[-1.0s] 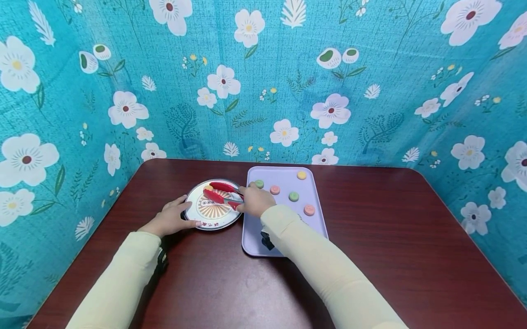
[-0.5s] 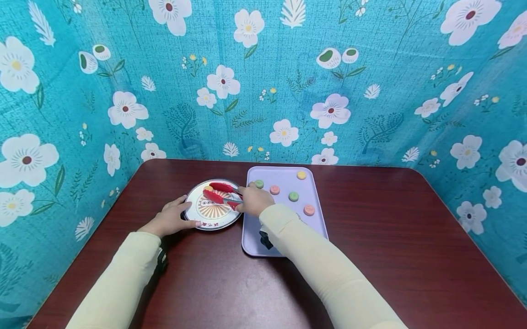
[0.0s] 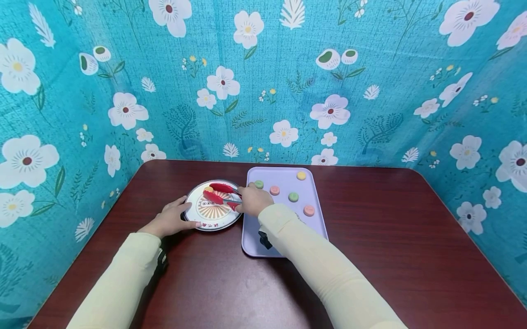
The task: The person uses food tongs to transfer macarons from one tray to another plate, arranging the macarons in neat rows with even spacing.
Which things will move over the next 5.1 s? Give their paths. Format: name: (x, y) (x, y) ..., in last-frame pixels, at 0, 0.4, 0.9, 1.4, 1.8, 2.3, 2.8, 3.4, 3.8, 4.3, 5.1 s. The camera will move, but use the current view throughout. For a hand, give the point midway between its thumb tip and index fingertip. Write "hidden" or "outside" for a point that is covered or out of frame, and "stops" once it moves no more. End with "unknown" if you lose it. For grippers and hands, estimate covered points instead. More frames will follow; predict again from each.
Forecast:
red-tipped metal food tongs: (227, 196) (228, 196) (228, 196) (227, 196) (227, 193) (229, 194) (232, 192) (234, 193) (238, 195) (246, 197) (257, 198)
right hand: (241, 200) (240, 199) (241, 200) (240, 198) (242, 197) (244, 196) (248, 196) (251, 197) (256, 199) (262, 200) (274, 204)

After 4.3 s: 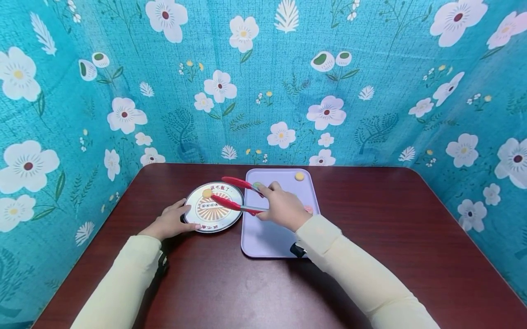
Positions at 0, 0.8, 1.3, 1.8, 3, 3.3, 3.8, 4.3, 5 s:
red-tipped metal food tongs: (244, 198) (255, 199) (263, 200) (271, 198) (289, 195) (292, 195) (296, 194) (303, 193) (307, 192)
right hand: (260, 201) (272, 205) (278, 205) (285, 205) (303, 201) (306, 201) (311, 199) (316, 199) (321, 198)

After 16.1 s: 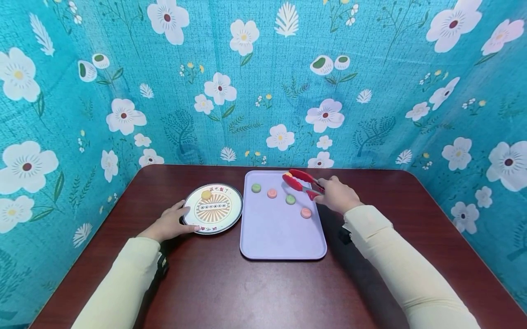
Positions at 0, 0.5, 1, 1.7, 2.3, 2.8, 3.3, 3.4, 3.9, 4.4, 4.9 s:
red-tipped metal food tongs: (310, 186) (307, 188) (305, 189) (300, 190) (297, 191) (295, 191) (291, 192) (291, 191) (287, 193) (283, 193) (279, 194)
yellow macaron: (288, 174) (284, 175) (282, 176) (276, 177) (272, 178) (270, 178) (267, 179) (266, 179) (262, 180) (258, 180) (254, 182)
right hand: (322, 192) (319, 193) (317, 194) (312, 196) (307, 197) (306, 197) (302, 197) (302, 197) (299, 198) (295, 199) (291, 200)

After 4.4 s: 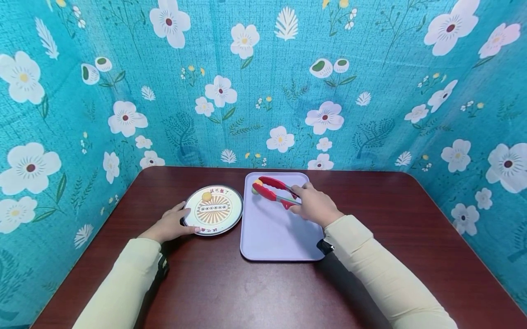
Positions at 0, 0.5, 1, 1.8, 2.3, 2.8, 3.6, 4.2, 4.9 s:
red-tipped metal food tongs: (283, 195) (279, 195) (275, 196) (267, 197) (263, 197) (258, 198) (251, 198) (249, 198) (245, 201)
yellow macaron: (258, 182) (254, 183) (249, 185) (241, 185) (238, 186) (233, 188) (227, 189) (225, 191) (222, 192)
right hand: (294, 201) (291, 201) (287, 203) (279, 203) (275, 203) (270, 203) (264, 204) (260, 204) (256, 204)

